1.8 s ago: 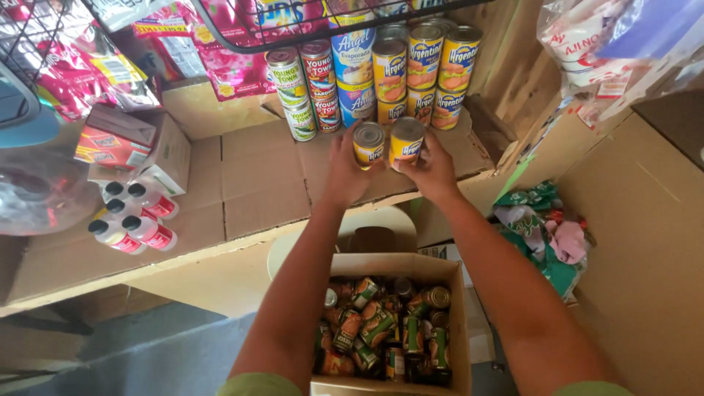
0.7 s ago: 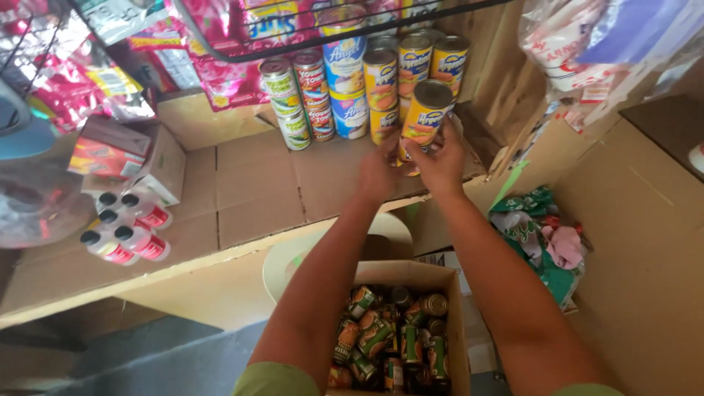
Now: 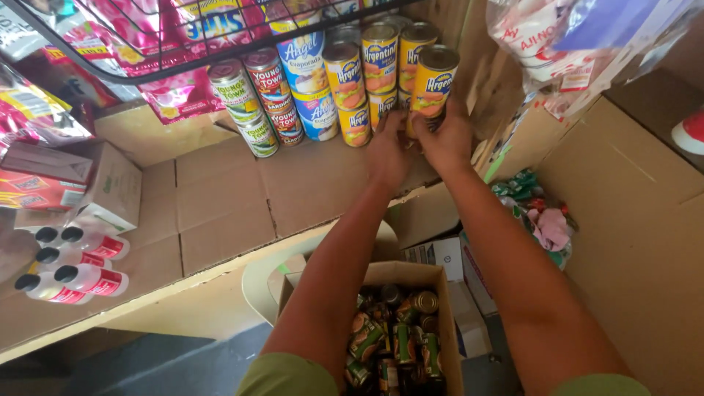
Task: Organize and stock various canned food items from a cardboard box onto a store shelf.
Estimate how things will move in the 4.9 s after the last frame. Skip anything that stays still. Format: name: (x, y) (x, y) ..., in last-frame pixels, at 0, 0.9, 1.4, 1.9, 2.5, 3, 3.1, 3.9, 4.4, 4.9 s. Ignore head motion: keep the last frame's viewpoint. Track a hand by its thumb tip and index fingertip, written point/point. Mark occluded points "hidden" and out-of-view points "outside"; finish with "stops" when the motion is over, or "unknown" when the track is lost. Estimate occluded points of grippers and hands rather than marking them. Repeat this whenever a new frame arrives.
yellow Argentina can: (433, 81) (425, 108) hidden hidden hidden hidden hidden hidden (417, 97) (417, 97)
red and orange Lucky 7 can: hidden hidden hidden hidden hidden hidden hidden (348, 334) (321, 199) (320, 171)
red and orange Lucky 7 can: hidden hidden hidden hidden hidden (381, 339) (396, 337) (378, 320) (365, 175) (358, 167)
right hand: (414, 115)/(438, 88) (419, 116)/(434, 102) unknown

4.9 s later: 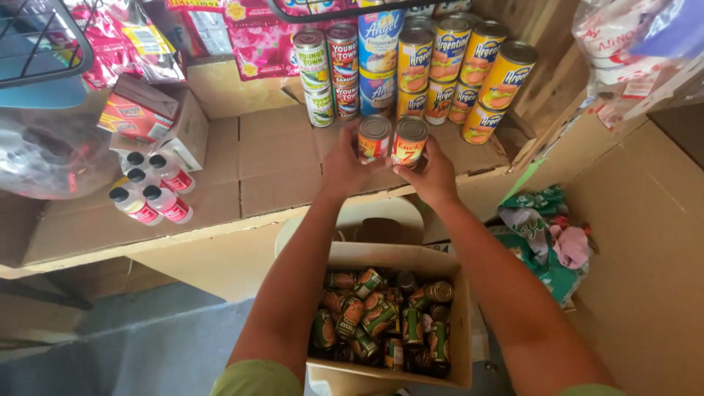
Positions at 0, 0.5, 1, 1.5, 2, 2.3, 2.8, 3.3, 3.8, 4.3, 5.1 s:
red and orange Lucky 7 can: (374, 140) (375, 142) (377, 151) (398, 136) (441, 114) (446, 108) hidden hidden hidden hidden hidden
red and orange Lucky 7 can: (409, 143) (439, 99) (384, 103) (405, 89) (452, 71) (450, 90) hidden hidden hidden hidden hidden
green Fresca tuna can: hidden hidden hidden hidden hidden hidden hidden (347, 308) (350, 309) (353, 309) (356, 276)
green Fresca tuna can: hidden hidden hidden hidden hidden hidden hidden hidden hidden (405, 333) (404, 274)
left hand: (386, 161)/(355, 124) (382, 158)/(358, 124) (383, 159)/(364, 129) (399, 147)/(383, 118) (438, 122)/(422, 97) (445, 120)/(428, 98) (421, 246)/(423, 239) (442, 302)/(445, 277) (382, 288)/(373, 284) (359, 305)/(348, 302) (358, 285)/(355, 254)
right hand: (393, 167)/(411, 136) (410, 123)/(433, 100) (377, 138)/(391, 99) (392, 127)/(406, 94) (443, 128)/(469, 104) (448, 149)/(464, 126) (396, 291)/(397, 282) (407, 332)/(409, 328) (399, 324)/(404, 298) (403, 348)/(407, 323) (412, 278)/(418, 254)

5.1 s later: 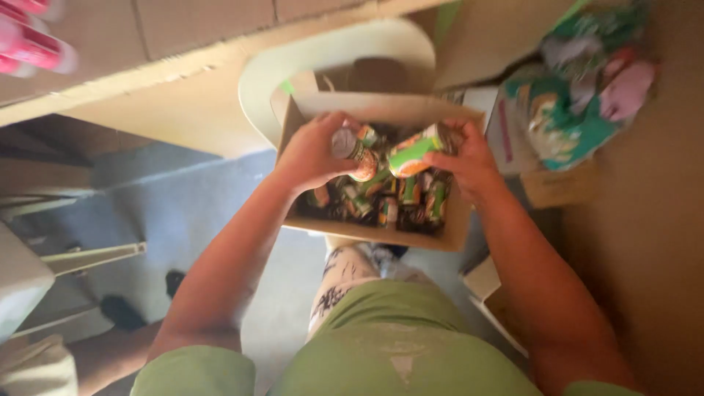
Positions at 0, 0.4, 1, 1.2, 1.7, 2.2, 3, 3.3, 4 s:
green Fresca tuna can: (354, 154) outside outside outside outside outside outside outside outside
green Fresca tuna can: (418, 152) outside outside outside outside outside outside outside outside
left hand: (356, 168)/(353, 128) (336, 17)/outside outside outside outside outside outside outside outside
right hand: (428, 159)/(440, 126) (418, 11)/outside outside outside outside outside outside outside outside

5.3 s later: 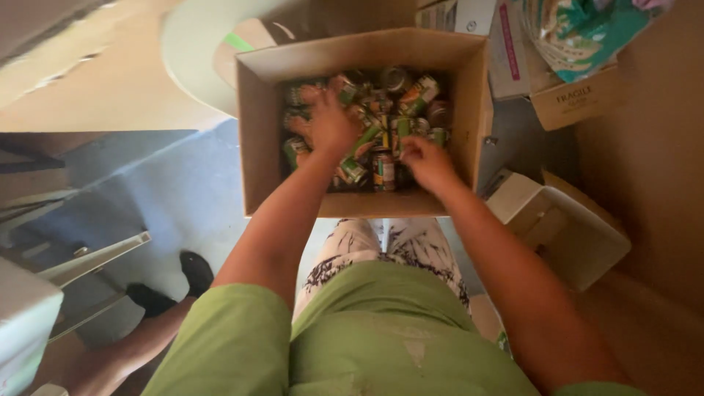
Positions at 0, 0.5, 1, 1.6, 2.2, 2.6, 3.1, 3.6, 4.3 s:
green Fresca tuna can: hidden hidden (359, 122) (362, 143) outside outside outside hidden outside
green Fresca tuna can: (404, 135) (406, 132) (400, 132) (417, 126) outside outside hidden hidden hidden
left hand: (357, 117)/(338, 83) (357, 123)/(341, 93) (366, 126)/(344, 93) (371, 148)/(347, 122) outside outside outside outside outside
right hand: (403, 155)/(401, 142) (396, 148)/(405, 127) (389, 160)/(397, 137) (400, 147)/(410, 132) outside outside unknown

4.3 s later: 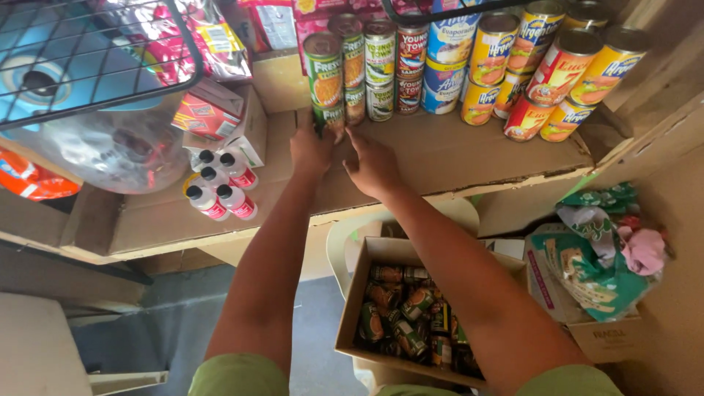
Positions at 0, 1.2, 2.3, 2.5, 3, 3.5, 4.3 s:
green Fresca tuna can: (329, 118) hidden hidden hidden (289, 118) stops
green Fresca tuna can: (323, 69) hidden hidden hidden (254, 86) stops
green Fresca tuna can: hidden hidden (407, 294) (396, 291) (389, 232) (367, 150) (366, 151)
green Fresca tuna can: hidden (457, 297) (444, 305) (430, 300) (426, 233) (423, 149) (362, 104)
left hand: (332, 127)/(314, 107) (433, 256)/(437, 249) (408, 306)/(398, 281) (397, 305)/(388, 276) (391, 232)/(383, 189) (374, 154)/(359, 116) (374, 164)/(361, 133)
right hand: (346, 161)/(349, 125) (456, 249)/(451, 243) (434, 320)/(454, 286) (434, 307)/(441, 286) (423, 236)/(419, 201) (408, 158)/(436, 120) (359, 130)/(381, 81)

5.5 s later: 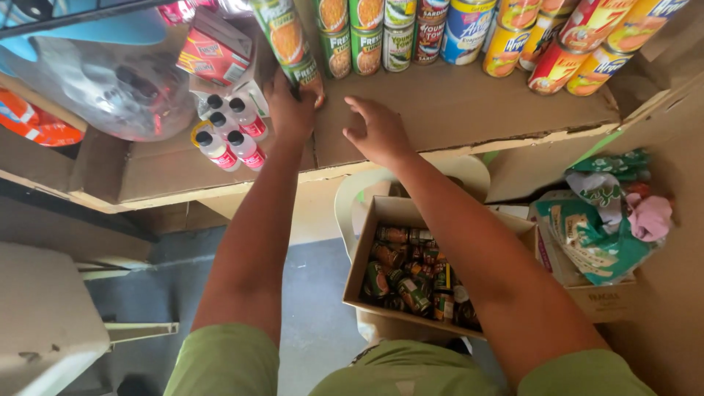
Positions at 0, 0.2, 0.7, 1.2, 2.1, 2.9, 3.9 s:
green Fresca tuna can: (305, 81) (305, 71) (308, 69) hidden hidden hidden (326, 88)
green Fresca tuna can: (282, 30) (289, 30) hidden hidden hidden hidden (314, 63)
green Fresca tuna can: (414, 295) (414, 295) (414, 295) (414, 295) (414, 295) (429, 304) (446, 136)
green Fresca tuna can: hidden hidden hidden hidden hidden (470, 281) (540, 124)
left hand: (308, 91)/(288, 65) (307, 83)/(286, 56) (304, 69)/(281, 45) (378, 164)/(377, 144) (405, 260)/(415, 244) (420, 307)/(430, 285) (449, 156)/(425, 111)

